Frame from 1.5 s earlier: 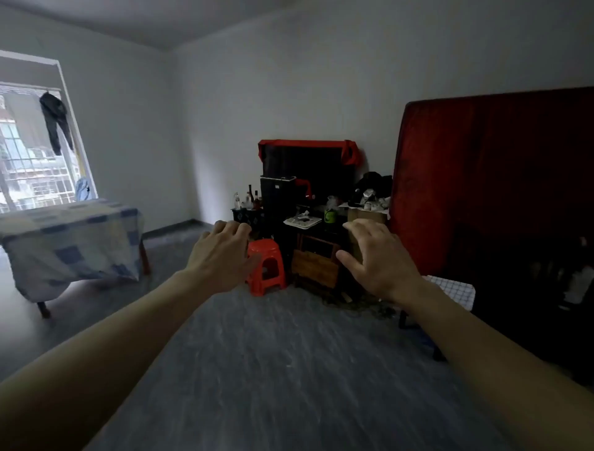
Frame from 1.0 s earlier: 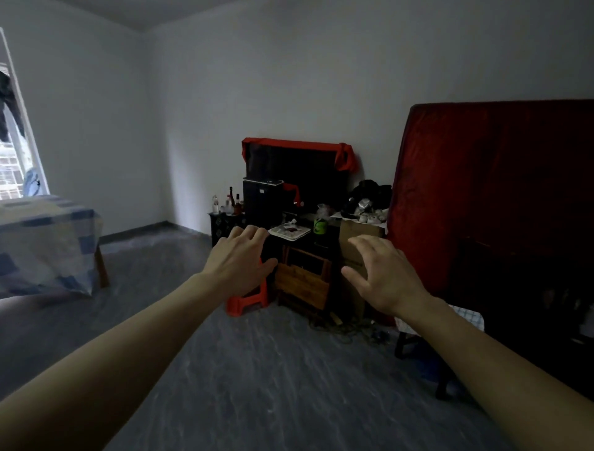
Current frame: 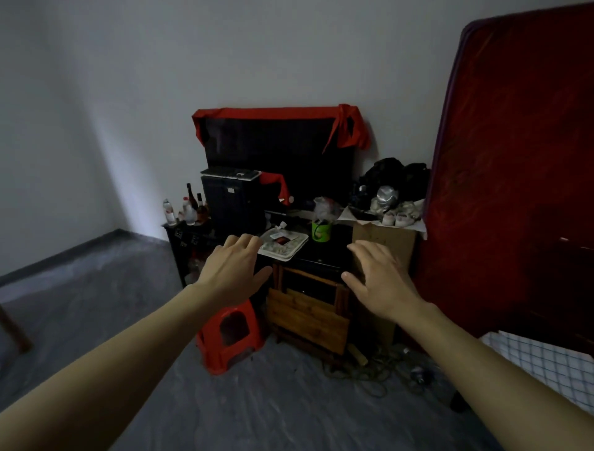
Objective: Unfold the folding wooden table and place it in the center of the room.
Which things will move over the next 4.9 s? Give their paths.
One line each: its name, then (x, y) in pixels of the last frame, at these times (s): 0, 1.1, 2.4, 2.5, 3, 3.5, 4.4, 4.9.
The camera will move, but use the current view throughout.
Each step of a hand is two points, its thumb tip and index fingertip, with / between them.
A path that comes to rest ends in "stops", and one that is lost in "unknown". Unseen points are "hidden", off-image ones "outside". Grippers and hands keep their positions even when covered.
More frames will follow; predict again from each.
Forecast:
folding wooden table: (307, 318) (307, 318) (304, 312) (305, 306) (299, 269) (285, 249) (111, 302) outside
left hand: (273, 266)/(262, 238) (289, 225)/(287, 218) (295, 280)/(300, 276) (297, 275)/(300, 270) (290, 223)/(288, 216) (271, 190)/(269, 187) (55, 227)/(53, 224) outside
right hand: (343, 270)/(349, 241) (312, 230)/(318, 224) (311, 285)/(310, 281) (311, 278)/(310, 273) (307, 224)/(306, 218) (296, 193)/(295, 186) (105, 220)/(102, 213) outside

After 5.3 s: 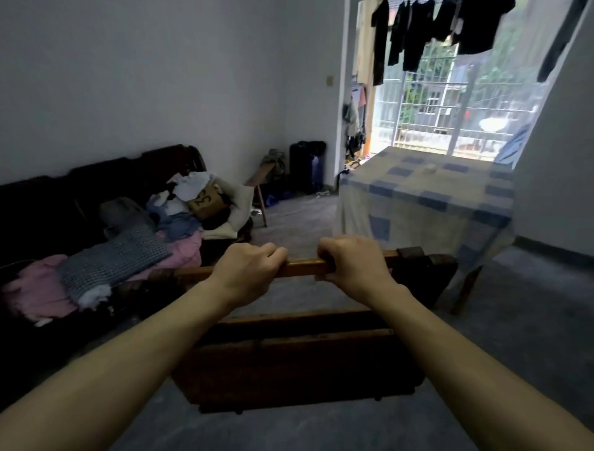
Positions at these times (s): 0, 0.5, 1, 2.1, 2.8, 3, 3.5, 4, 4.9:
folding wooden table: (299, 349) (243, 262) (237, 237) (213, 330) (212, 329) (216, 325) (224, 330) (238, 318) (259, 312)
left hand: (269, 268)/(271, 263) (222, 224)/(223, 221) (211, 216)/(208, 212) (204, 336)/(199, 330) (201, 335)/(194, 330) (207, 330)/(195, 325) (244, 312)/(232, 314) (264, 299)/(245, 308) (271, 310)/(260, 316)
right hand: (315, 276)/(324, 261) (254, 227)/(255, 218) (237, 215)/(239, 207) (222, 319)/(218, 316) (215, 320)/(215, 319) (223, 315)/(218, 317) (241, 311)/(228, 314) (254, 302)/(238, 304) (275, 308)/(254, 303)

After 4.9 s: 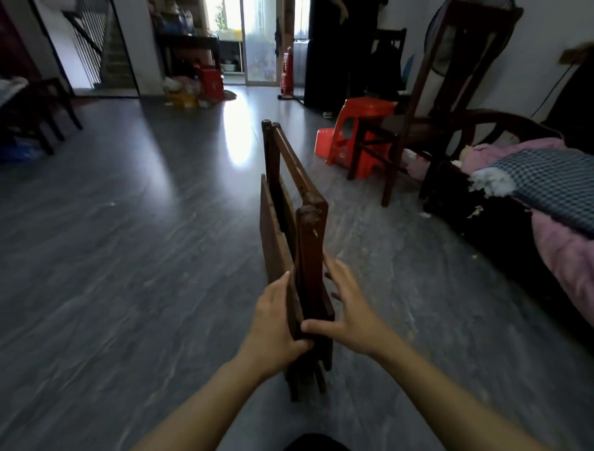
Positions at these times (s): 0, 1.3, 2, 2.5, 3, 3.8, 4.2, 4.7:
folding wooden table: (295, 256) (290, 254) (272, 241) (253, 228) (248, 210) (251, 207) (250, 201) (228, 199)
left hand: (319, 341)/(293, 268) (274, 330)/(263, 281) (173, 305)/(197, 242) (123, 268)/(163, 213) (105, 253)/(158, 194) (97, 246)/(156, 187) (92, 233)/(160, 178) (91, 232)/(165, 188)
right hand: (297, 323)/(322, 244) (324, 314)/(325, 274) (359, 263)/(343, 236) (353, 248)/(337, 224) (353, 227)/(338, 219) (360, 226)/(348, 220) (373, 208)/(353, 206) (335, 223)/(313, 219)

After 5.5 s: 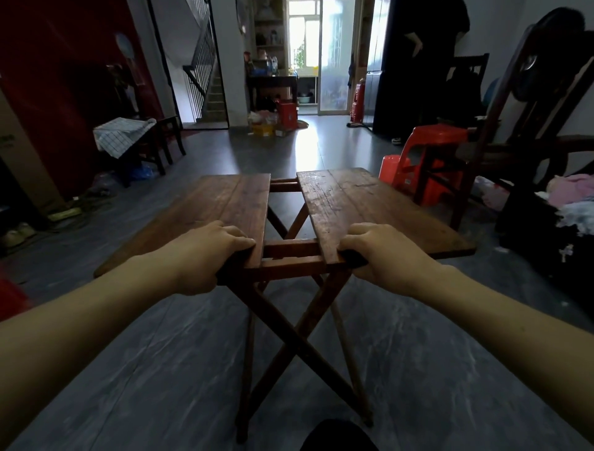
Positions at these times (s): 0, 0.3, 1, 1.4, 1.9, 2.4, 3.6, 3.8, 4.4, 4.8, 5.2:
folding wooden table: (290, 228) (288, 232) (294, 253) (292, 256) (283, 253) (271, 245) (277, 205) (284, 201) (306, 200) (298, 212) (271, 217)
left hand: (221, 274)/(260, 236) (231, 290)/(264, 247) (265, 329)/(281, 295) (271, 334)/(282, 297) (249, 317)/(267, 294) (219, 300)/(238, 279) (330, 244)/(305, 239) (337, 241)/(309, 239) (392, 246)/(360, 249) (364, 252)/(322, 229) (343, 268)/(300, 231)
right hand: (349, 269)/(343, 257) (335, 283)/(330, 264) (310, 322)/(308, 302) (309, 324)/(301, 295) (301, 317)/(289, 295) (282, 308)/(279, 280) (333, 223)/(314, 214) (337, 217)/(318, 209) (388, 223)/(356, 214) (359, 229)/(326, 213) (334, 228)/(304, 212)

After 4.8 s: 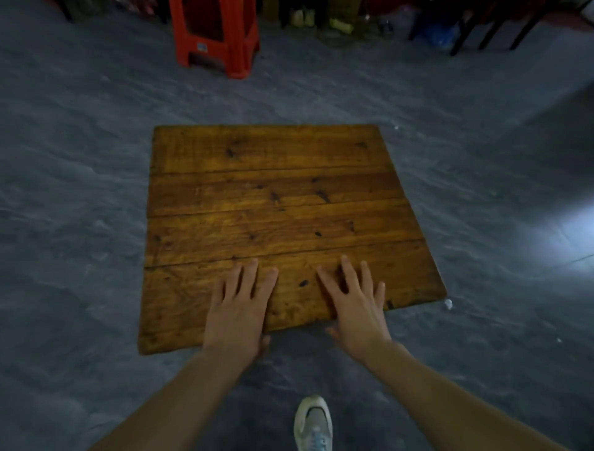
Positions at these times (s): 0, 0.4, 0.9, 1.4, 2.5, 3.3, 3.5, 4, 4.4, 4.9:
folding wooden table: (283, 223) (284, 194) (262, 129) (253, 92) (253, 97) (253, 97) (255, 96) (285, 90) (330, 86) (348, 90)
left hand: (272, 336)/(272, 266) (251, 310)/(271, 238) (236, 216)/(256, 153) (236, 164)/(248, 111) (164, 102)/(195, 82) (140, 86)/(188, 72) (144, 79)/(188, 67) (195, 76)/(230, 66) (246, 78)/(284, 65) (261, 89)/(302, 75)
right hand: (329, 325)/(322, 264) (335, 286)/(318, 233) (315, 203)/(294, 152) (303, 155)/(281, 110) (211, 102)/(240, 82) (148, 98)/(201, 87) (141, 108)/(193, 86) (200, 121)/(235, 81) (254, 122)/(290, 81) (269, 126)/(308, 92)

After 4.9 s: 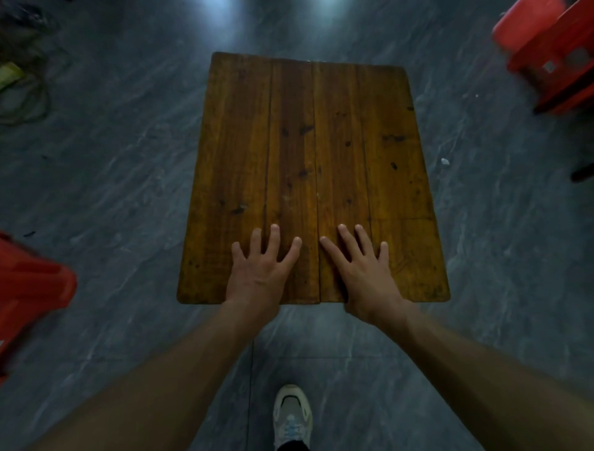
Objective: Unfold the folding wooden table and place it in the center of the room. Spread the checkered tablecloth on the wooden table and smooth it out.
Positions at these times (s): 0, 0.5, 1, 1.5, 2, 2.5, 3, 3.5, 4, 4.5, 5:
left hand: (276, 299)/(297, 234) (273, 229)/(248, 181) unknown
right hand: (344, 303)/(325, 234) (309, 236)/(328, 177) unknown

